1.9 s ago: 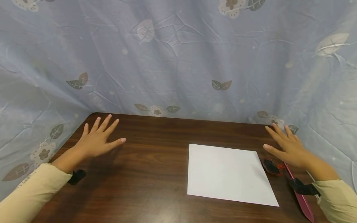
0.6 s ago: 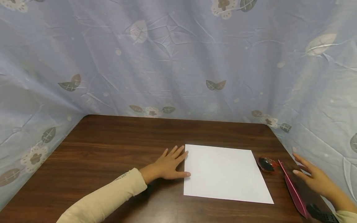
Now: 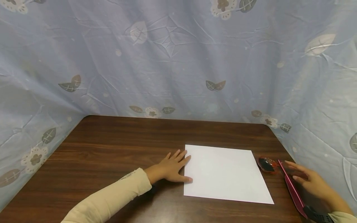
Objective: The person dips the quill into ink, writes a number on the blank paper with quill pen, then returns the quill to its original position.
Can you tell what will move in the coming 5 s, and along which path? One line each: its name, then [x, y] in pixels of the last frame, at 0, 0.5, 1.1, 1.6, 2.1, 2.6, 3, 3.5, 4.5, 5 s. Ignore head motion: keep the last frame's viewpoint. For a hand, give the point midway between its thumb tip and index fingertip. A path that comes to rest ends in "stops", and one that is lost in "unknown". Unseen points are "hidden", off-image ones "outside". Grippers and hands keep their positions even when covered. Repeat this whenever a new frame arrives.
burgundy feather quill pen: [292, 191] [293, 191] [292, 190] [289, 190] [282, 186] [286, 184] [293, 178] [302, 164] [308, 161] [312, 165]
right hand: [287, 168] [284, 171] [281, 171] [280, 173] [278, 173] [280, 171] [281, 166] [282, 159] stops

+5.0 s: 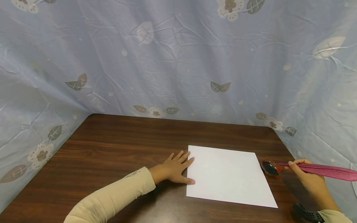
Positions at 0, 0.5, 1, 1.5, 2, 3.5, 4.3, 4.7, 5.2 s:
burgundy feather quill pen: [318, 170] [317, 173] [315, 173] [312, 170] [306, 165] [299, 163] stops
right hand: [286, 163] [281, 163] [282, 164] [280, 166] [278, 165] [275, 166] stops

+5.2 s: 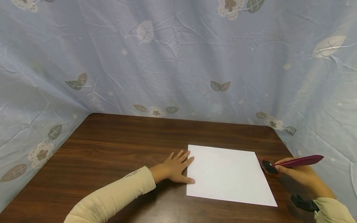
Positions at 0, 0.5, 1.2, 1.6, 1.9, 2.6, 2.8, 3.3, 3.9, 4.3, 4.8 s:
burgundy feather quill pen: [298, 162] [300, 163] [290, 159] [277, 158] [269, 158] [261, 159] [260, 159] [259, 159] [257, 159] [255, 159] [252, 161]
right hand: [274, 164] [275, 163] [263, 157] [252, 156] [245, 156] [238, 157] [238, 157] [237, 158] [235, 158] [233, 158] [231, 160]

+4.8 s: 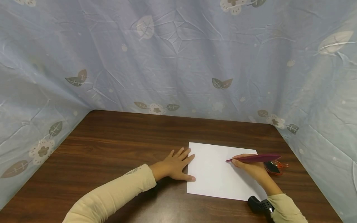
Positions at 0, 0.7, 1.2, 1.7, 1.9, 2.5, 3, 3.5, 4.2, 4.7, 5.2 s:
burgundy feather quill pen: [253, 159] [252, 164] [253, 166] [256, 169] [258, 169] [265, 170] [269, 169] [269, 166] [263, 163] [256, 162] [250, 162]
right hand: [232, 158] [229, 165] [230, 170] [233, 175] [235, 176] [242, 177] [246, 174] [245, 169] [240, 165] [234, 164] [229, 165]

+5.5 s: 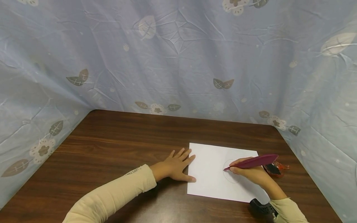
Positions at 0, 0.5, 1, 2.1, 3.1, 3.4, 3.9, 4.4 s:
burgundy feather quill pen: [252, 163] [255, 161] [270, 159] [290, 166] [279, 169] [277, 169] [283, 176] [297, 186]
right hand: [229, 167] [231, 163] [244, 155] [271, 153] [282, 151] [283, 152] [286, 158] [295, 165]

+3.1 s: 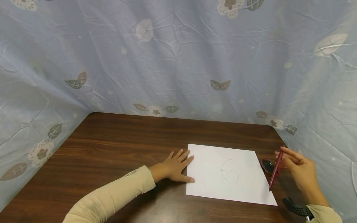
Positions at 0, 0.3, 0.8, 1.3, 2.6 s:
burgundy feather quill pen: [276, 168] [275, 169] [280, 175] [294, 185] [298, 194]
right hand: [279, 151] [279, 151] [283, 157] [292, 164] [284, 172]

